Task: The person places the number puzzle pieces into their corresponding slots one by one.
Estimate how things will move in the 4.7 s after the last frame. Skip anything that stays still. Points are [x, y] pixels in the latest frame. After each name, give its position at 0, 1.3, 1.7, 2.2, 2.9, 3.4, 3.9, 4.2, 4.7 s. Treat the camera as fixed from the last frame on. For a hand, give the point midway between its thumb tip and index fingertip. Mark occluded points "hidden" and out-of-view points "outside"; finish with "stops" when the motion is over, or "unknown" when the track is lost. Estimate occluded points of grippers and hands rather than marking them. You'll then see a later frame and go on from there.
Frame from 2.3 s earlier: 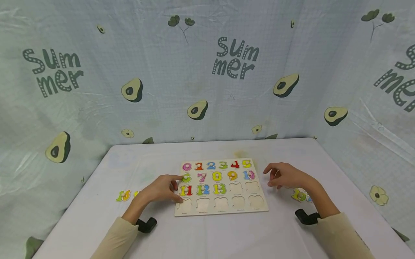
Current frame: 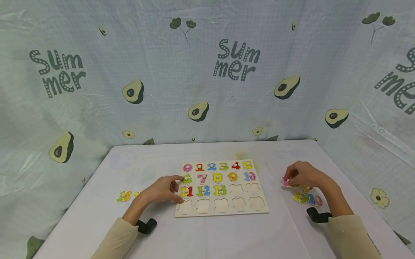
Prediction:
pink and yellow number 14 piece: [287, 183] [257, 180] [248, 182] [242, 186] [236, 188] stops
right hand: [283, 182] [255, 181] [246, 183] [239, 185] [234, 188] stops

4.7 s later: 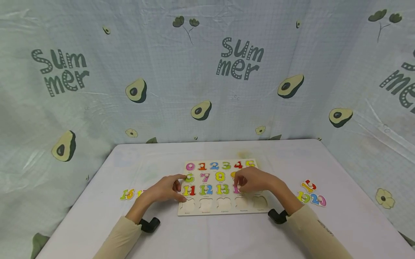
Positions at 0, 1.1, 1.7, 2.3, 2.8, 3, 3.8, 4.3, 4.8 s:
yellow and red number 15 piece: [309, 186] [309, 186] [309, 186] [309, 186] [309, 186] [308, 185] [294, 175] [280, 175] [267, 180]
right hand: [236, 188] [286, 172] [305, 181] [306, 186] [306, 185] [305, 184] [291, 175] [277, 175] [264, 180]

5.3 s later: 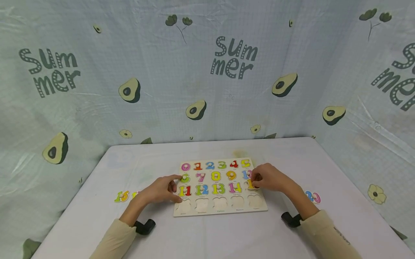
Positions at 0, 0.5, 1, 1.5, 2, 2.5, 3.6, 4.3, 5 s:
left hand: [180, 189] [180, 189] [180, 189] [180, 189] [180, 189] [180, 188] [123, 189] [121, 196] [120, 196]

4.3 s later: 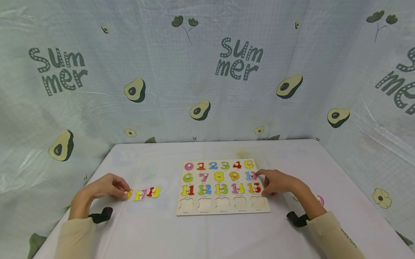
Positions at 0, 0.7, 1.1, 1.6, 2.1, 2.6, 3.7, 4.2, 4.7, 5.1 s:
green and orange number 16 piece: [127, 194] [127, 193] [129, 190] [139, 185] [154, 182] [172, 188] [188, 205] stops
left hand: [125, 194] [124, 194] [126, 191] [136, 186] [150, 183] [169, 189] [184, 204] stops

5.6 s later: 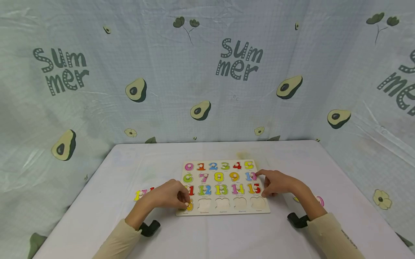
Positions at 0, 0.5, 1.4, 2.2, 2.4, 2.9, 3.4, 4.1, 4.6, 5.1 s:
yellow and pink number 17 piece: [141, 194] [141, 194] [141, 194] [139, 195] [139, 196] [139, 195] [139, 193] [152, 184] [162, 185] [176, 189]
left hand: [185, 206] [182, 199] [151, 181] [139, 193] [139, 195] [140, 195] [139, 191] [151, 185] [160, 185] [174, 190]

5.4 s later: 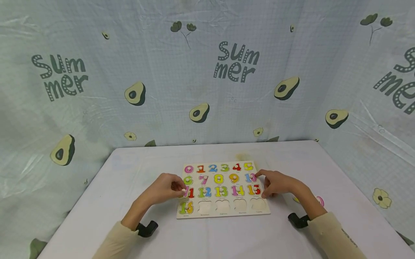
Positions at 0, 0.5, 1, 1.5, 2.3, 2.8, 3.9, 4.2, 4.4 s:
yellow and pink number 17 piece: [184, 192] [196, 195] [204, 202] [206, 206] stops
left hand: [182, 193] [194, 197] [202, 202] [205, 206] [204, 207] [204, 207] [194, 198] [179, 190] [171, 187]

